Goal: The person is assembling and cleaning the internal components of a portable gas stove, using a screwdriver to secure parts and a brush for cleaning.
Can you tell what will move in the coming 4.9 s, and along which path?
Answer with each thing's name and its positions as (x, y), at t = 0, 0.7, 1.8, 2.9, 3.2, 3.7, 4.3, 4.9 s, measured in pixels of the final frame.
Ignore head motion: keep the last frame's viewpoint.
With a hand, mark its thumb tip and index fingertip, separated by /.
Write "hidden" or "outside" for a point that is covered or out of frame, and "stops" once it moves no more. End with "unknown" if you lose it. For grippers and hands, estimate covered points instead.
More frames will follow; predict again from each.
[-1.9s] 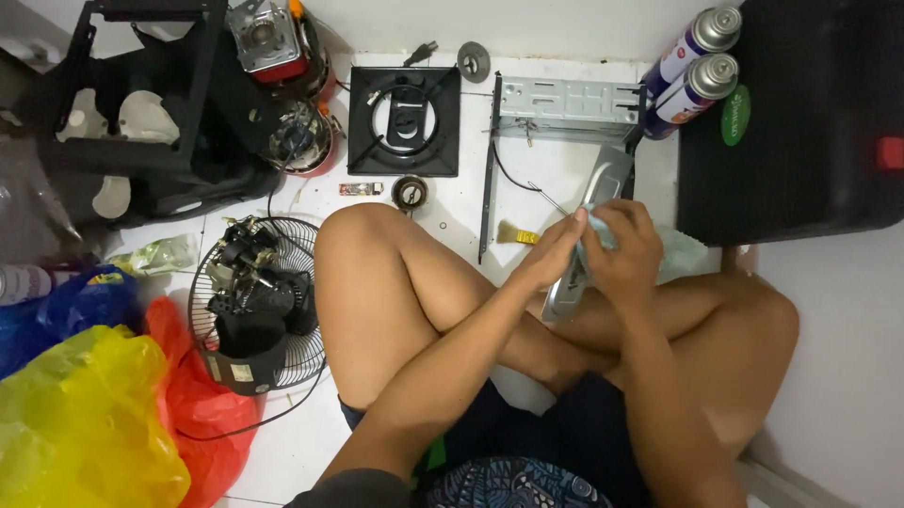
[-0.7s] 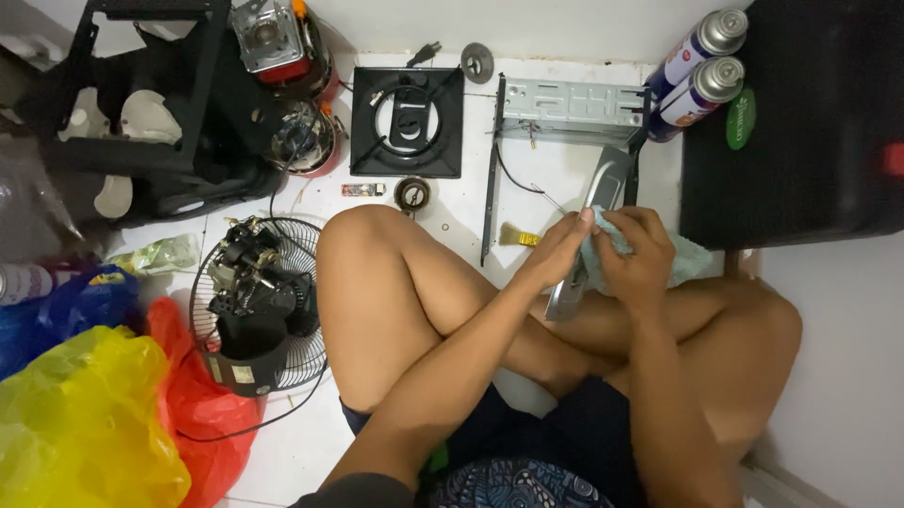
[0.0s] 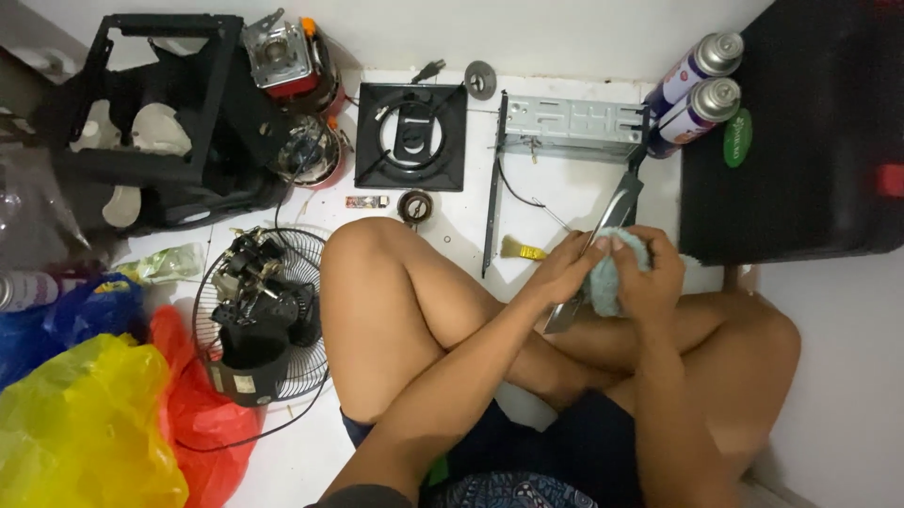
long silver metal plate: (595, 251) (600, 254) (570, 230) (576, 238) (573, 236) (584, 245) stops
light blue cleaning cloth: (613, 271) (623, 264) (615, 250) (631, 198) (628, 181) (627, 157) (625, 156) (638, 179)
left hand: (608, 237)/(606, 245) (610, 242)/(609, 259) (547, 187)/(548, 204) (545, 190)/(604, 245) (541, 189)/(596, 239) (560, 192)/(610, 254) (566, 204)/(590, 235) (579, 215)/(572, 229)
right hand: (622, 241)/(625, 235) (629, 226)/(636, 221) (602, 182)/(602, 165) (629, 151)/(629, 121) (623, 148)/(616, 130) (614, 149)/(614, 121) (622, 161)/(613, 139) (651, 175)/(633, 144)

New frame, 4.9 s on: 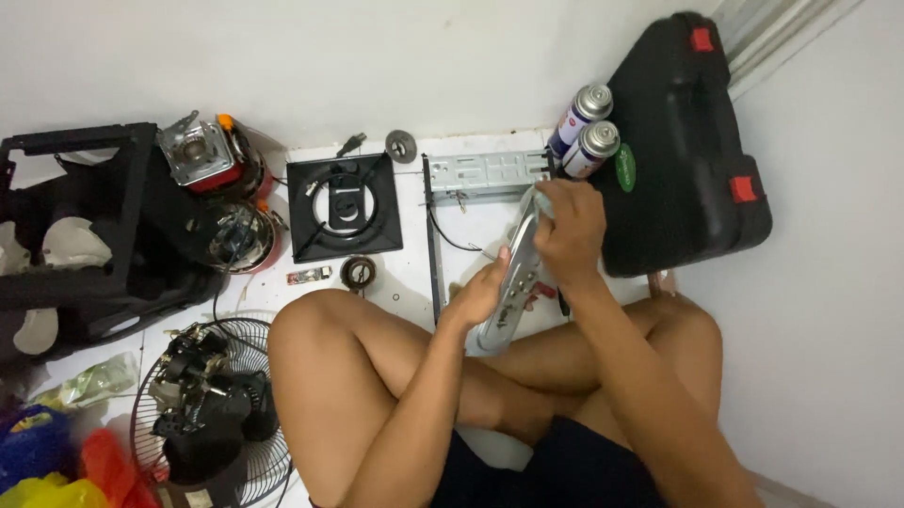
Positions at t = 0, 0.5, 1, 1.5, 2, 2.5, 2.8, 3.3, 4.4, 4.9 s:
long silver metal plate: (516, 275) (513, 262) (522, 274) (518, 260) (508, 275) (510, 264) (497, 263) (497, 263) (509, 274) (510, 282)
light blue cleaning cloth: (544, 209) (569, 212) (582, 210) (580, 220) (554, 228) (554, 211) (548, 242) (535, 252) (543, 292) (552, 275)
left hand: (503, 247)/(501, 261) (486, 231)/(489, 247) (498, 240)/(506, 254) (502, 235)/(499, 243) (480, 246)/(527, 266) (496, 226)/(525, 234) (478, 220)/(504, 234) (480, 217)/(502, 235) (482, 240)/(489, 247) (491, 245)/(535, 269)
right hand: (553, 204)/(533, 181) (570, 190)/(583, 169) (582, 195)/(605, 184) (596, 185)/(610, 188) (547, 212)/(561, 205) (547, 198)/(544, 184) (526, 231)/(516, 220) (534, 244)/(521, 233) (512, 245)/(501, 240) (543, 212)/(536, 203)

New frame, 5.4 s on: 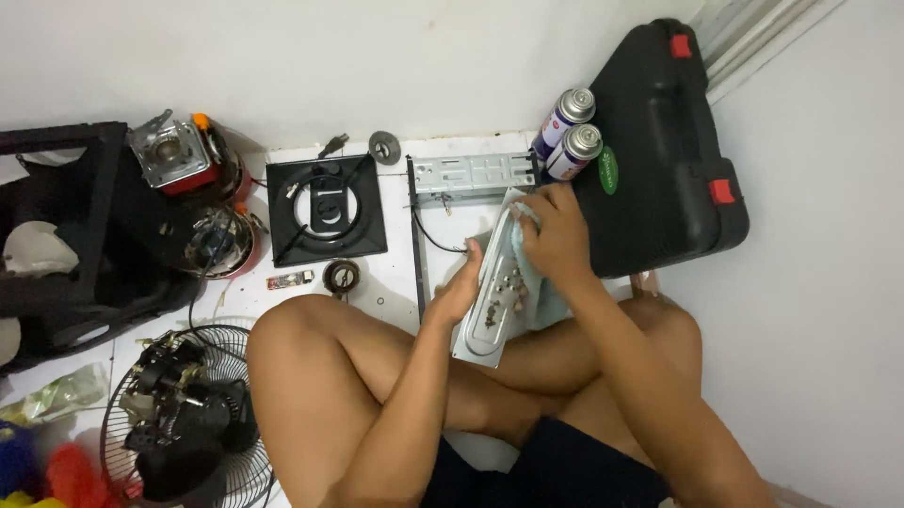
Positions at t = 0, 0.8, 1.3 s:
long silver metal plate: (497, 278) (490, 258) (480, 254)
light blue cleaning cloth: (534, 268) (539, 262) (514, 234)
left hand: (467, 236)/(469, 243) (457, 217)/(503, 237) (437, 221)/(454, 236)

